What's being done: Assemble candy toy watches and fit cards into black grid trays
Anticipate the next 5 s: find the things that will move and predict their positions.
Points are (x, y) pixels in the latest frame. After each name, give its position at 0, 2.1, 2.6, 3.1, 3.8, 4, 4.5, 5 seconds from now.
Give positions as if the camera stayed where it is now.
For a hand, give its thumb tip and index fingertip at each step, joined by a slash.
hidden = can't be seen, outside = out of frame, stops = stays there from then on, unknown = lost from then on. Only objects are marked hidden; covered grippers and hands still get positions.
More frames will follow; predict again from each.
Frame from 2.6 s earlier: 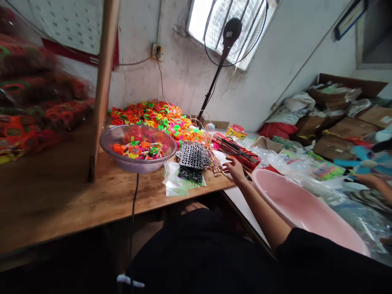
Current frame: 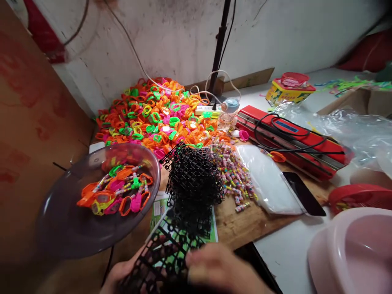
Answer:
black plastic grid tray: (162, 261) (206, 205) (225, 195) (199, 201) (217, 221) (215, 228) (191, 223) (191, 223)
stack of green sticker sheets: (184, 229) (184, 229) (185, 238) (180, 246) (165, 257) (158, 261) (135, 260) (135, 260)
sticker sheet with white backing: hidden hidden hidden hidden (156, 278) (143, 288) (169, 288) (187, 289)
left hand: (137, 251)/(164, 232) (189, 186)/(194, 181) (179, 246)/(179, 213) (182, 246)/(177, 207) (152, 267)/(145, 246) (140, 270)/(126, 252) (168, 262)/(166, 243) (184, 261)/(185, 250)

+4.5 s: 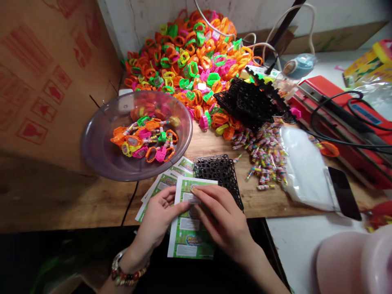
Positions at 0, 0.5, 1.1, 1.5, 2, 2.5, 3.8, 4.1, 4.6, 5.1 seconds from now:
black plastic grid tray: (219, 180) (219, 180) (219, 180) (219, 180) (219, 180) (219, 180) (219, 180) (214, 186) (216, 180) outside
sticker sheet with white backing: (192, 219) (207, 224) (206, 225) (204, 225) (204, 215) (173, 212) (174, 220) (178, 217) (189, 212) (234, 220)
green label sticker: hidden hidden hidden hidden (210, 209) (248, 162) (210, 176) (209, 175) (213, 174) (391, 186)
left hand: (191, 201)/(187, 188) (206, 205)/(207, 197) (207, 207)/(206, 198) (203, 212)/(206, 203) (199, 222)/(213, 219) (169, 201)/(160, 185) (171, 205)/(169, 190) (174, 202)/(171, 185) (184, 198)/(180, 183) (220, 203)/(220, 190)
right hand: (202, 210)/(192, 192) (209, 202)/(200, 192) (212, 201)/(201, 199) (210, 199)/(202, 204) (210, 204)/(208, 208) (240, 180)/(241, 169) (223, 175)/(224, 151) (222, 174)/(237, 158) (230, 174)/(238, 163) outside

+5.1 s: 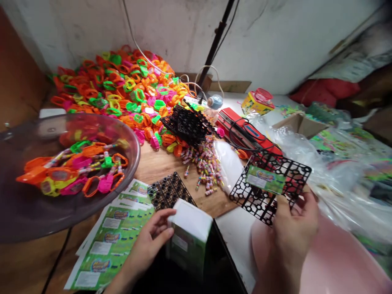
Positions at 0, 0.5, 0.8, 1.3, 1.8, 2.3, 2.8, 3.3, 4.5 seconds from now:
black plastic grid tray: (269, 186) (222, 170) (212, 179) stops
sticker sheet with white backing: (189, 240) (168, 232) (158, 231) (155, 237) (156, 235) (156, 240) (157, 224) (159, 210) (149, 236)
green label sticker: (266, 180) (221, 166) (221, 171) stops
green label sticker: hidden hidden hidden hidden hidden hidden (163, 222) (163, 223) (190, 235)
left hand: (174, 227)/(175, 213) (163, 221)/(153, 198) (162, 222)/(162, 212) (152, 214)/(153, 231) (154, 215)/(149, 237) (156, 213)/(151, 239) (151, 208)/(144, 236) (153, 212)/(157, 232) (134, 214)/(136, 225)
right hand: (277, 191)/(300, 185) (231, 171)/(236, 160) (164, 220)/(155, 209) (164, 234)/(152, 229) (167, 238)/(156, 226) (166, 228)/(165, 206) (170, 229)/(166, 209) (169, 235)/(180, 215) (209, 223)/(223, 179)

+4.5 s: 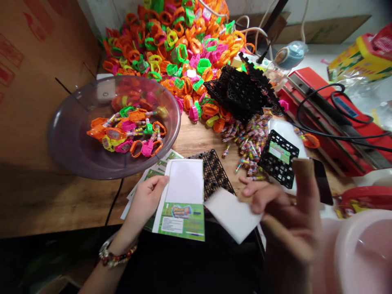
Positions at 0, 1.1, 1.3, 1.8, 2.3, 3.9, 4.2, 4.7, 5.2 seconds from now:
black plastic grid tray: (212, 173) (210, 184) (210, 183) (207, 179) (207, 179) hidden (286, 157) stops
black plastic grid tray: hidden hidden hidden hidden hidden (296, 64) (211, 181) (213, 172) (213, 172)
sticker sheet with white backing: (181, 199) (159, 192) (159, 192) (159, 192) (159, 192) (151, 194) (171, 194) (190, 199) (196, 231)
green label sticker: (233, 215) (208, 172) (206, 171) (206, 170) (208, 167) hidden (290, 148) stops
green label sticker: (183, 220) (153, 210) (153, 210) (153, 210) (153, 210) (146, 210) (173, 211) (188, 210) (204, 209)
left hand: (169, 177)/(170, 187) (196, 211)/(210, 202) (197, 211)/(210, 202) (197, 210)/(209, 202) (191, 204)/(209, 197) (134, 194)/(134, 186) (160, 183)/(160, 174) (183, 189)/(184, 176) (192, 200)/(198, 200)
right hand: (262, 210)/(304, 161) (206, 169)/(197, 139) (205, 170)/(191, 146) (200, 186)/(216, 160) (229, 179)/(247, 165) (293, 100)/(334, 76) (225, 192)/(235, 180) (193, 211)/(184, 199) (206, 204)/(207, 177)

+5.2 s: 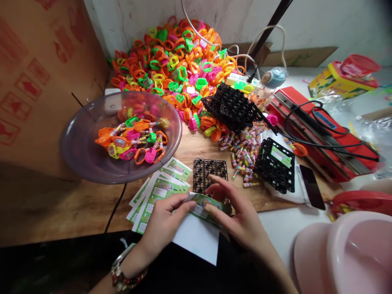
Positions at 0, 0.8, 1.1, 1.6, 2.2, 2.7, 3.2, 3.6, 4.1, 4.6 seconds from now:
black plastic grid tray: (210, 178) (210, 178) (210, 178) (210, 178) (210, 178) (210, 178) (213, 183) (211, 179) (213, 178) (233, 176)
sticker sheet with white backing: (200, 229) (213, 208) (211, 211) (206, 207) (203, 218) (176, 202) (171, 194) (171, 194) (171, 194) (167, 192)
green label sticker: (206, 209) (212, 194) (214, 200) (209, 198) (205, 209) (226, 177) (212, 176) (207, 172) (209, 175) (228, 167)
left hand: (195, 201)/(200, 203) (204, 189)/(202, 186) (202, 188)/(201, 195) (203, 192)/(202, 199) (202, 190)/(197, 210) (177, 182)/(171, 175) (210, 207)/(210, 196) (209, 207)/(212, 193) (206, 203)/(207, 178) (213, 204)/(203, 172)
right hand: (208, 205)/(208, 179) (215, 194)/(210, 194) (224, 189)/(220, 174) (215, 199)/(215, 186) (217, 211)/(212, 195) (223, 170)/(223, 139) (206, 172)/(201, 146) (206, 176)/(202, 156) (205, 193)/(219, 171) (254, 181)/(269, 169)

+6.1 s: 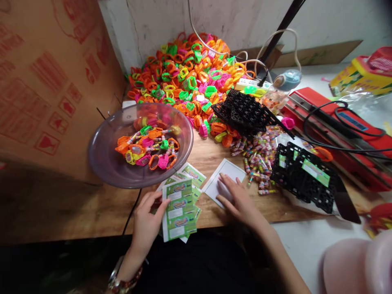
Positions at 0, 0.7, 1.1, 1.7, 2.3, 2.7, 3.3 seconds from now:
black plastic grid tray: hidden hidden hidden hidden hidden (240, 101) (226, 196)
sticker sheet with white backing: (224, 183) (232, 172) stops
sticker sheet with white backing: (179, 209) (212, 217) (213, 210) (211, 205) (228, 168) (219, 129) (202, 197)
green label sticker: (179, 189) hidden hidden (217, 188) (297, 142) (303, 149) (289, 173)
left hand: (169, 199)/(166, 193) (216, 200)/(212, 191) (213, 196)/(216, 193) (211, 192)/(215, 186) (221, 152)/(231, 151) (244, 122)/(246, 125) (213, 171)/(209, 177)
right hand: (217, 197)/(217, 176) (211, 194)/(203, 184) (216, 187)/(206, 188) (222, 176)/(207, 186) (310, 130)/(306, 132) (323, 140)/(321, 136) (312, 164)/(299, 165)

